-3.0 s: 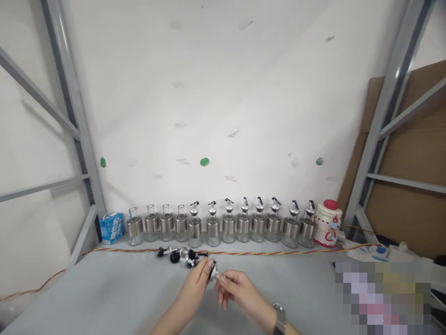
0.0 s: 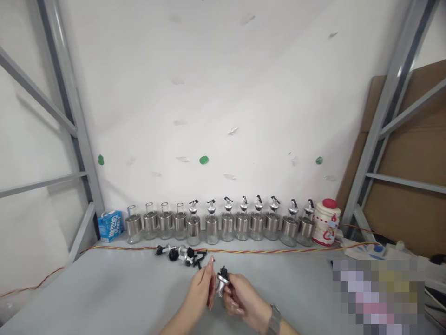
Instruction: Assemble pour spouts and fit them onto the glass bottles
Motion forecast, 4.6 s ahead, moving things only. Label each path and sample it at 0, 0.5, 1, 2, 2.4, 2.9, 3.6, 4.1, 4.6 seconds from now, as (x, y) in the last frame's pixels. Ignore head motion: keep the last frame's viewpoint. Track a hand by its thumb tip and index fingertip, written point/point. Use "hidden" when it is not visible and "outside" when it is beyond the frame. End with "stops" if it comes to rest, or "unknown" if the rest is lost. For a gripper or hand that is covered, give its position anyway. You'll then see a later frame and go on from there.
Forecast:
silver pour spout with black stopper: (222, 280) (216, 269) (223, 274) (223, 278) (222, 275) (221, 277) (221, 276) (220, 277) (219, 280)
small black spout tip piece: hidden hidden hidden hidden hidden hidden (205, 265) (210, 269) (212, 271)
left hand: (214, 261)/(215, 288) (209, 255)/(222, 286) (218, 280)/(217, 270) (186, 266)/(186, 265) (184, 265)/(186, 265) (196, 263)/(200, 261) (206, 258)/(205, 255) (210, 262)/(206, 258) (212, 266)/(210, 259)
right hand: (224, 275)/(227, 290) (223, 268)/(219, 276) (225, 263)/(225, 270) (222, 282)/(215, 271) (222, 279)/(217, 269) (218, 275)/(216, 280) (215, 283)/(215, 276) (215, 285)/(216, 276) (214, 290)/(215, 282)

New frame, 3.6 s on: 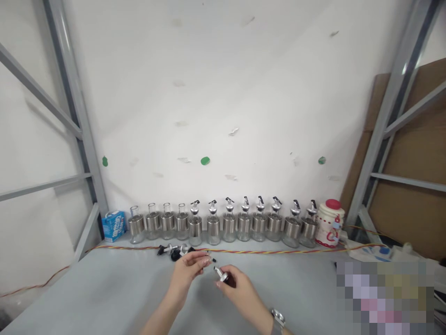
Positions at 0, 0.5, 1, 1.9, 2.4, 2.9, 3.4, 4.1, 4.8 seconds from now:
silver pour spout with black stopper: (223, 276) (222, 277) (221, 280) (220, 282) (223, 269) (225, 267) (223, 269) (223, 273) (220, 274)
small black spout tip piece: (206, 265) (211, 268) (213, 271) (217, 263) (218, 258) (226, 253) (224, 255) (221, 258) (214, 268)
left hand: (207, 258)/(207, 255) (211, 262)/(208, 258) (214, 265)/(211, 259) (212, 262)/(223, 281) (204, 256)/(206, 267) (199, 265)/(202, 256) (195, 266)/(199, 264) (209, 255)/(205, 264) (210, 258)/(211, 257)
right hand: (216, 283)/(217, 276) (217, 285)/(218, 276) (215, 290)/(217, 282) (216, 291)/(209, 285) (220, 271)/(216, 271) (227, 262)/(223, 265) (226, 262)/(222, 269) (226, 265)/(220, 268) (216, 279)/(221, 271)

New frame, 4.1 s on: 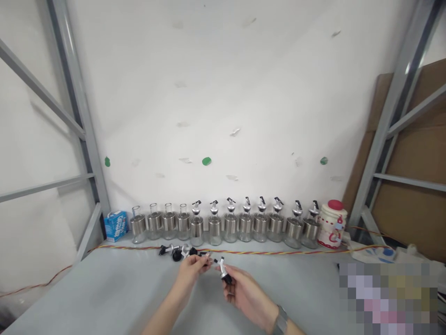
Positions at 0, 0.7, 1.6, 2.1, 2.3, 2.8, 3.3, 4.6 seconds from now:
silver pour spout with black stopper: (225, 274) (221, 274) (223, 275) (220, 275) (223, 271) (231, 265) stops
small black spout tip piece: (222, 259) (216, 268) (221, 259) (218, 259) (223, 255) (231, 250) stops
black spout lever: (204, 261) (208, 264) (205, 262) (211, 263) (219, 285) (219, 285) (220, 284) (211, 270)
left hand: (211, 255)/(206, 264) (212, 259)/(213, 258) (210, 260)/(209, 256) (214, 265)/(214, 257) (215, 268)/(218, 264) (216, 294)/(222, 276) (217, 287)/(221, 287) (221, 268)/(215, 266)
right hand: (228, 265)/(221, 269) (218, 279)/(223, 272) (224, 271)/(226, 271) (225, 270)/(221, 272) (227, 267)/(223, 265) (234, 259)/(231, 262) stops

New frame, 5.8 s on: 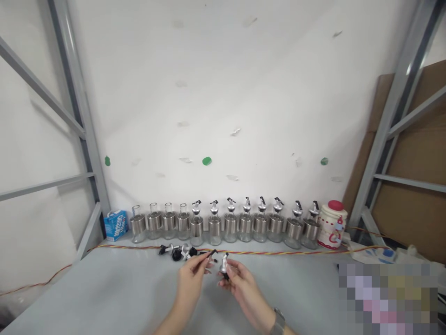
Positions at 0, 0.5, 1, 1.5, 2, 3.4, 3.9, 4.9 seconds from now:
black spout lever: (211, 254) (217, 258) (219, 257) (219, 257) (218, 257) (228, 259) (228, 268) (227, 272)
left hand: (208, 259)/(212, 255) (213, 264)/(216, 257) (214, 267)/(218, 259) (214, 268)/(219, 261) (214, 268)/(219, 262) (224, 279)/(228, 262) (224, 285)/(229, 265) (228, 282)/(230, 270)
right hand: (228, 265)/(226, 263) (225, 272)/(222, 270) (225, 272)/(221, 271) (226, 271)/(219, 271) (225, 271)/(220, 273) (227, 264)/(217, 275) (232, 258)/(236, 271) (232, 264)/(239, 278)

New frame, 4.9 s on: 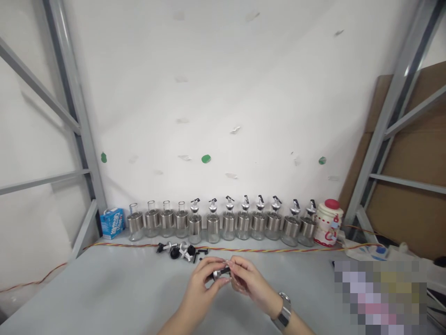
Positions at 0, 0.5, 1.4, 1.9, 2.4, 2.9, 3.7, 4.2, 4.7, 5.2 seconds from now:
silver pour spout with black stopper: (217, 274) (216, 274) (216, 274) (215, 273) (208, 266) (214, 266) (218, 271) stops
black spout lever: (225, 270) (224, 270) (222, 276) (225, 260) (230, 255) (224, 266) (221, 273) stops
left hand: (226, 280)/(228, 268) (222, 274)/(227, 270) (218, 268)/(218, 270) (213, 261)/(217, 258) (210, 256)/(211, 260) (212, 262)/(218, 271) (221, 276)/(225, 270) (221, 276)/(226, 272) (220, 279)/(227, 273) (219, 284)/(226, 269)
right hand: (231, 262)/(237, 275) (230, 262)/(236, 275) (223, 267)/(228, 280) (232, 258)/(234, 272) (235, 253)/(236, 268) (231, 260)/(234, 273) (227, 264)/(234, 278) (228, 265)/(231, 276) (227, 267)/(229, 278) (227, 267)/(228, 279)

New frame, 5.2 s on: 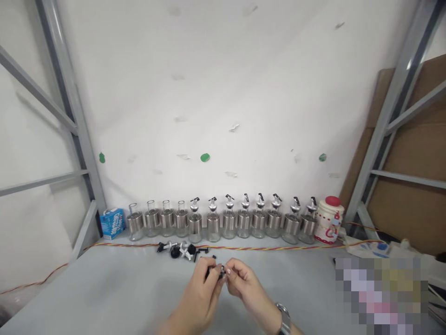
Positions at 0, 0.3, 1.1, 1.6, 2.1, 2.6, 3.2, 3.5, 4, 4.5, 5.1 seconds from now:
silver pour spout with black stopper: (219, 271) (220, 271) (218, 271) (215, 277) (215, 280) (214, 277) (219, 273) (220, 272) (218, 276) (216, 281) (222, 273)
black spout lever: (222, 273) (223, 273) (225, 271) (224, 273) (220, 277) (222, 272) (224, 273) (225, 274) (223, 275) (221, 273) (220, 263)
left hand: (219, 283)/(226, 268) (219, 282)/(226, 267) (219, 274)/(227, 275) (222, 280)/(225, 273) (221, 281)/(227, 277) (219, 275)/(222, 280) (218, 267)/(219, 280) (219, 268)/(219, 282) (218, 266)/(217, 280) (217, 264)/(218, 267) (220, 265)/(221, 255)
right hand: (227, 266)/(229, 278) (228, 266)/(228, 277) (227, 262)/(229, 278) (230, 266)/(234, 277) (231, 269)/(233, 280) (229, 268)/(231, 280) (228, 264)/(231, 268) (229, 264)/(229, 257) (228, 267)/(225, 262) (228, 265)/(222, 260) (227, 261)/(226, 264)

